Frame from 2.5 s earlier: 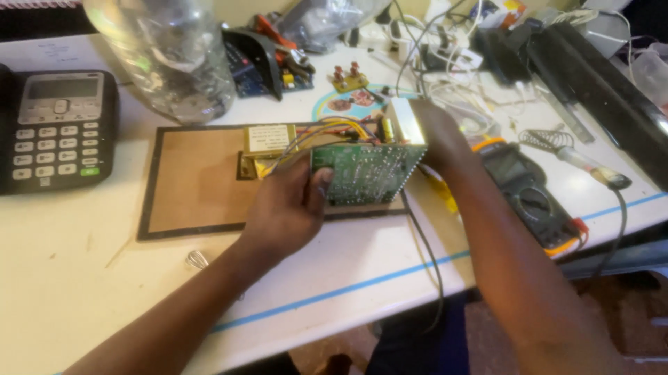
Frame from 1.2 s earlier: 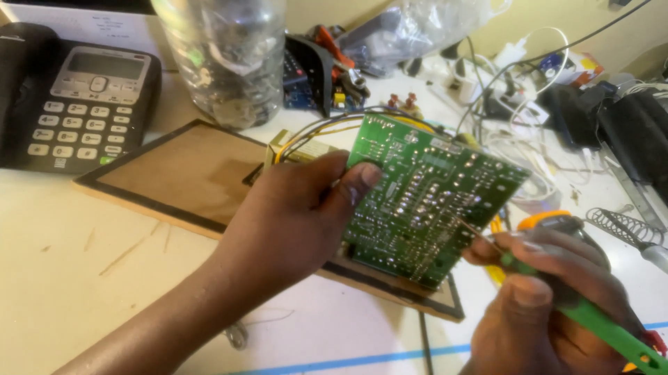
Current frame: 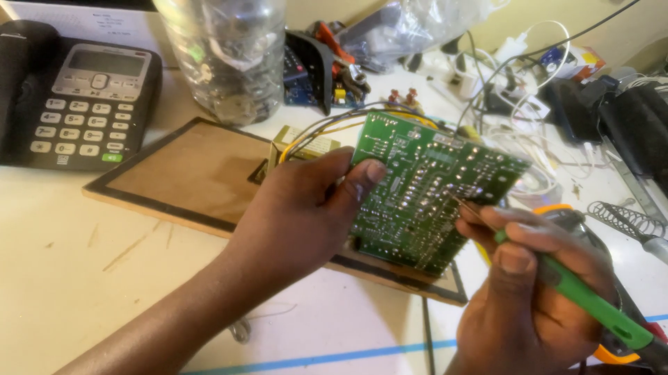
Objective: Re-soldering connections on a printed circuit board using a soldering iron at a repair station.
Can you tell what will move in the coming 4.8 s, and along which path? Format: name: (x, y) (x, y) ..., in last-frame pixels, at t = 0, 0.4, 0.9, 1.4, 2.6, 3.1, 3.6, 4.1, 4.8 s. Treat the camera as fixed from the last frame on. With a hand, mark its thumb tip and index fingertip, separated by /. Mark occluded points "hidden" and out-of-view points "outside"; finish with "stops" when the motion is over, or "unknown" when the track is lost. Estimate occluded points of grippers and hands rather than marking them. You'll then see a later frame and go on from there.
green-handled screwdriver: (564, 281) (557, 283) (525, 299) (531, 301) (555, 286) (559, 284) (563, 283) (622, 291) (601, 284)
right hand: (516, 244)/(530, 235) (511, 253)/(520, 240) (482, 262)/(490, 252) (483, 266)/(493, 254) (506, 257)/(514, 243) (508, 256)/(515, 242) (517, 257)/(532, 243) (592, 262)/(603, 253) (551, 256)/(562, 242)

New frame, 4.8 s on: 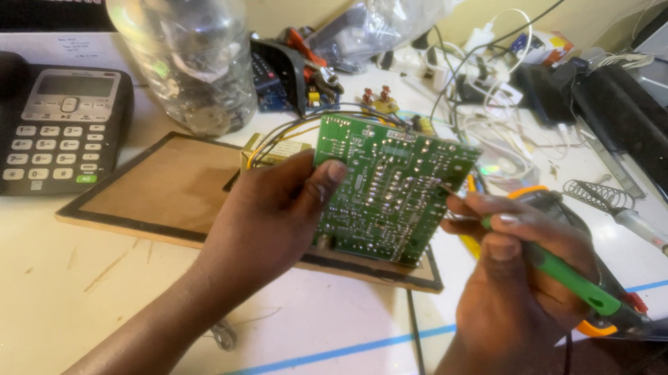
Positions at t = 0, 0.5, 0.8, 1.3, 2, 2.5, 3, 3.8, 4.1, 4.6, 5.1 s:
wooden panel with green circuit board and transformer: (365, 196) (368, 201) (372, 207) (359, 183) (346, 146) (352, 129) (357, 99) (356, 148) stops
green-handled screwdriver: (543, 260) (487, 188) (480, 186) (468, 183) (451, 229) (493, 194) (540, 67) (544, 85) (544, 82) (545, 83) (554, 70)
left hand: (338, 167)/(298, 204) (337, 179)/(301, 212) (337, 178)/(304, 209) (325, 152)/(276, 190) (320, 185)/(298, 158) (276, 224)/(242, 201) (357, 170)/(293, 173) (346, 223)/(292, 239) (343, 223)/(291, 242) (342, 225)/(294, 247) (346, 223)/(295, 246)
right hand: (497, 238)/(509, 224) (464, 194)/(460, 201) (433, 203)/(432, 192) (444, 200)/(439, 183) (402, 233)/(432, 191) (447, 214)/(453, 162) outside/(506, 40) (479, 85)/(482, 80) (480, 82)/(482, 81) (480, 85)/(488, 75) (502, 73)/(503, 70)

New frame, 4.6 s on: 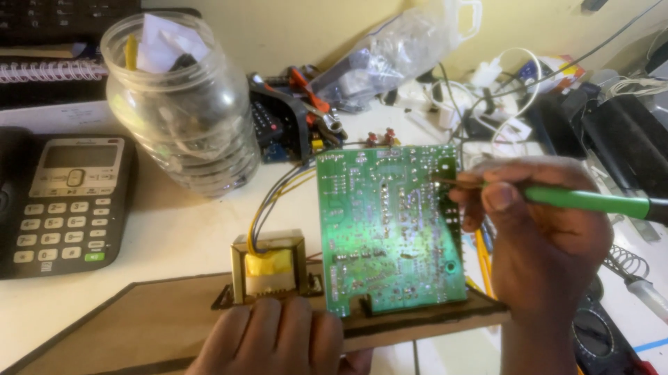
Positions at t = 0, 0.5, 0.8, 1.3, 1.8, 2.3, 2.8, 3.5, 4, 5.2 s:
wooden panel with green circuit board and transformer: (367, 244) (367, 244) (368, 244) (367, 247) (375, 257) (377, 253) stops
green-handled screwdriver: (558, 197) (568, 190) (574, 181) (572, 181) (572, 190) (587, 186) (595, 221) (577, 197) (577, 201) (562, 199)
left hand: (355, 338)/(307, 351) (359, 344)/(309, 353) (361, 339)/(309, 352) (368, 351)/(311, 350) (372, 364)/(319, 368) (363, 346)/(321, 358) (368, 349)/(318, 358) (368, 351)/(318, 362) (371, 351)/(319, 359) (383, 350)/(321, 352)
right hand: (491, 190)/(499, 175) (514, 183)/(515, 179) (517, 174)/(521, 170) (522, 178)/(526, 175) (519, 191)/(523, 189) (536, 181)/(534, 178) (527, 206)/(534, 197) (517, 190)/(515, 182) (531, 195)/(523, 193) (504, 196)/(501, 198)

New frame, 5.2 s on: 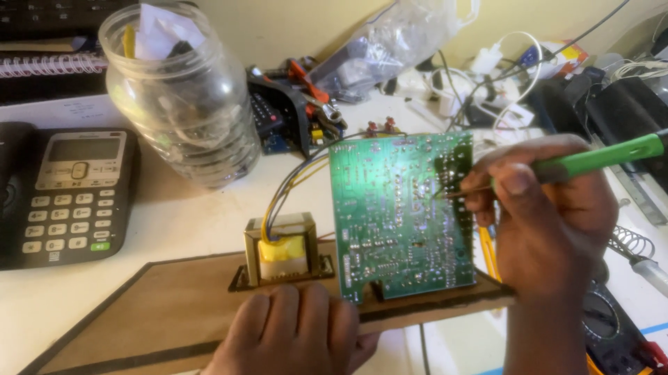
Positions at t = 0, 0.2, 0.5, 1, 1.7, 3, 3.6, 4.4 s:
green-handled screwdriver: (564, 169) (564, 167) (562, 170) (568, 167) (559, 168) (563, 162) (564, 162) (552, 159)
left hand: (385, 330)/(324, 334) (379, 327)/(325, 334) (381, 324)/(324, 331) (383, 331)/(323, 335) (375, 321)/(323, 331) (387, 329)/(325, 327) (377, 326)/(325, 337) (376, 320)/(326, 334)

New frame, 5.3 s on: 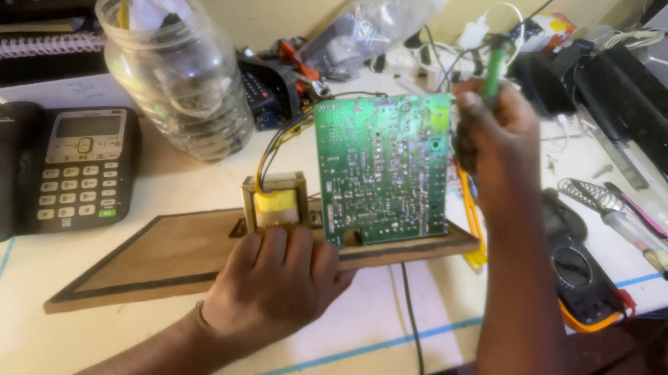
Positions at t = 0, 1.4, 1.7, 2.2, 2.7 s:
wooden panel with green circuit board and transformer: (360, 183) (322, 257) (321, 257) (320, 254) (314, 264)
green-handled screwdriver: (493, 78) (425, 216) stops
pink and black toothbrush: (635, 208) (635, 208) (629, 235) hidden hidden
left hand: (358, 264)/(307, 269) (284, 288)/(291, 295) (286, 278)/(304, 288) (290, 290)/(303, 280) (287, 324)/(295, 285)
right hand: (461, 107)/(454, 106) (650, 252)/outside (641, 261)/(648, 247) outside outside

